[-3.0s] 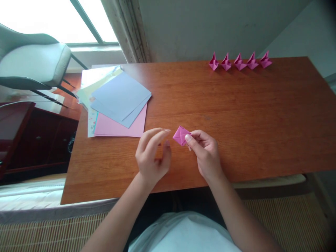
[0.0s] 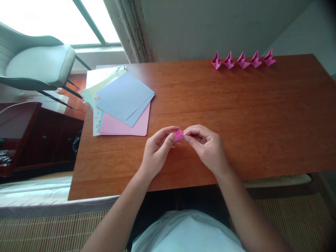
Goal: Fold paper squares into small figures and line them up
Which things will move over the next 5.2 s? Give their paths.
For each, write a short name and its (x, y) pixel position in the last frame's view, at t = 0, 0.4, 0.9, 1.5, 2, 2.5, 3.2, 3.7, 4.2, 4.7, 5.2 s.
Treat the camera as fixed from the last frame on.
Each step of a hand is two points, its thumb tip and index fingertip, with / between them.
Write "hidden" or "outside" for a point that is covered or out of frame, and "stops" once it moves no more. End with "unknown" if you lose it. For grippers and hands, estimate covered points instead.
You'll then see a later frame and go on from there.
pink origami boat: (179, 135) (179, 139) (179, 139) (176, 139) (177, 139) (178, 135) (178, 135) (177, 134) (176, 134) (180, 134) (183, 141)
left hand: (178, 135)/(179, 129) (181, 139)/(180, 134) (181, 140)/(181, 137) (178, 135)/(178, 133) (179, 136)/(178, 137) (184, 140)/(178, 137) (183, 140)/(178, 135) (183, 137)/(180, 142) (182, 138)/(177, 144) (182, 139)/(180, 143) (182, 145)/(181, 151)
right hand: (184, 137)/(184, 138) (187, 145)/(180, 146) (183, 144)/(181, 145) (182, 139)/(181, 141) (182, 138)/(181, 139) (179, 138)/(181, 137) (180, 138)/(181, 138) (178, 135)/(182, 136) (175, 138)/(178, 137) (181, 138)/(180, 136) (186, 143)/(182, 144)

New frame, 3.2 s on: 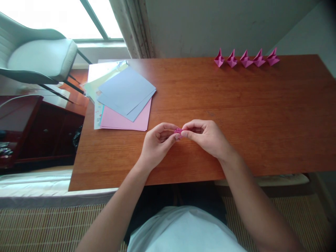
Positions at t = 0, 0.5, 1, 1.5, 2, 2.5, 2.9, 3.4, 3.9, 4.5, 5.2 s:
pink origami boat: (178, 131) (177, 129) (177, 129) (180, 130) (183, 137) (186, 136) (189, 138) (189, 137) (188, 138) (191, 137) (192, 136)
left hand: (183, 135)/(178, 130) (183, 132)/(180, 138) (182, 133)/(177, 139) (182, 135)/(180, 139) (182, 141)/(181, 146) (183, 139)/(183, 144) (186, 142)/(186, 142) (181, 138)/(186, 139) (181, 139)/(186, 139) (179, 135)/(181, 137) (179, 136)/(181, 137)
right hand: (180, 133)/(181, 133) (178, 130)/(182, 132) (176, 133)/(178, 133) (181, 133)/(180, 131) (186, 139)/(182, 140) (189, 138)/(185, 137) (193, 141)/(190, 140) (190, 139)/(188, 140) (191, 138)/(188, 136) (198, 139)/(195, 140) (201, 139)/(198, 140)

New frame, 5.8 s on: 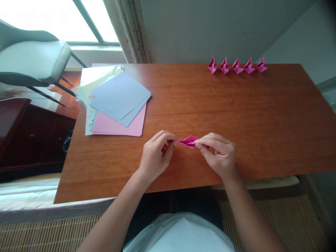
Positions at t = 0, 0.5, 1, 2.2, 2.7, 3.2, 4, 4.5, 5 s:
pink origami boat: (188, 141) (189, 141) (185, 140) (179, 142) (179, 142) (219, 109) (275, 66) (269, 65) (270, 68)
left hand: (174, 142)/(176, 143) (175, 142)/(176, 144) (171, 140)/(174, 141) (174, 144)/(178, 140) (165, 137)/(169, 137) (167, 141)/(171, 140) unknown
right hand: (197, 145)/(194, 146) (199, 144)/(197, 146) (202, 143)/(201, 146) (196, 147)/(193, 143) (192, 144)/(189, 140) (230, 116)/(229, 119) (280, 70)/(279, 72) (272, 72)/(271, 74) (277, 75)/(275, 78)

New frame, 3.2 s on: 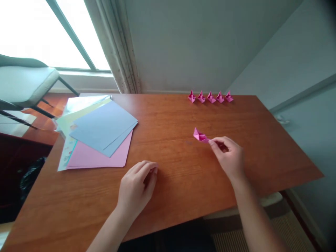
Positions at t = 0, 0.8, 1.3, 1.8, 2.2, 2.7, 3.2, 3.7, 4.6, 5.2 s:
pink origami boat: (201, 137) (240, 96) (236, 96) (238, 99) stops
light blue paper square: (104, 126) (104, 126) (104, 126) (104, 126) (104, 126) (105, 128) (98, 136) (93, 139) (93, 136) (94, 136)
stack of colored paper: (97, 137) (97, 137) (97, 137) (97, 137) (97, 137) (97, 137) (91, 144) (88, 145) stops
right hand: (211, 142)/(211, 144) (245, 100)/(244, 102) (239, 101)/(239, 103) (243, 105)/(242, 107) (224, 120)/(223, 122) (183, 143)/(184, 145) (183, 144)/(183, 147) stops

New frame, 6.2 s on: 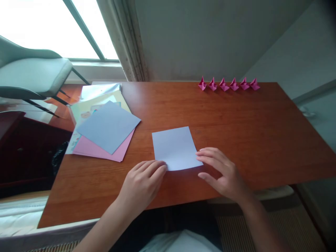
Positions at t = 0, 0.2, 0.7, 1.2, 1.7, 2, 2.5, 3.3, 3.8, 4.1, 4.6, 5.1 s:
light blue paper square: (176, 148) (176, 152) (176, 161) (180, 159) (179, 163) (178, 166) (178, 169) (177, 169) (181, 170) (181, 171) (181, 170) (183, 173)
left hand: (161, 172)/(166, 171) (160, 175)/(165, 174) (156, 170)/(159, 159) (155, 174)/(155, 156) (169, 174)/(166, 168) (166, 167)/(158, 161) (161, 164)/(158, 161) (161, 165)/(156, 163) (164, 166)/(160, 167) (162, 167)/(159, 167) (163, 167)/(159, 166) (164, 169)/(161, 165)
right hand: (200, 173)/(196, 160) (199, 175)/(195, 166) (199, 165)/(197, 165) (203, 157)/(201, 156) (203, 163)/(201, 163) (200, 164)/(198, 164) (202, 163)/(202, 149) (198, 161)/(199, 159) (200, 161)/(201, 159) stops

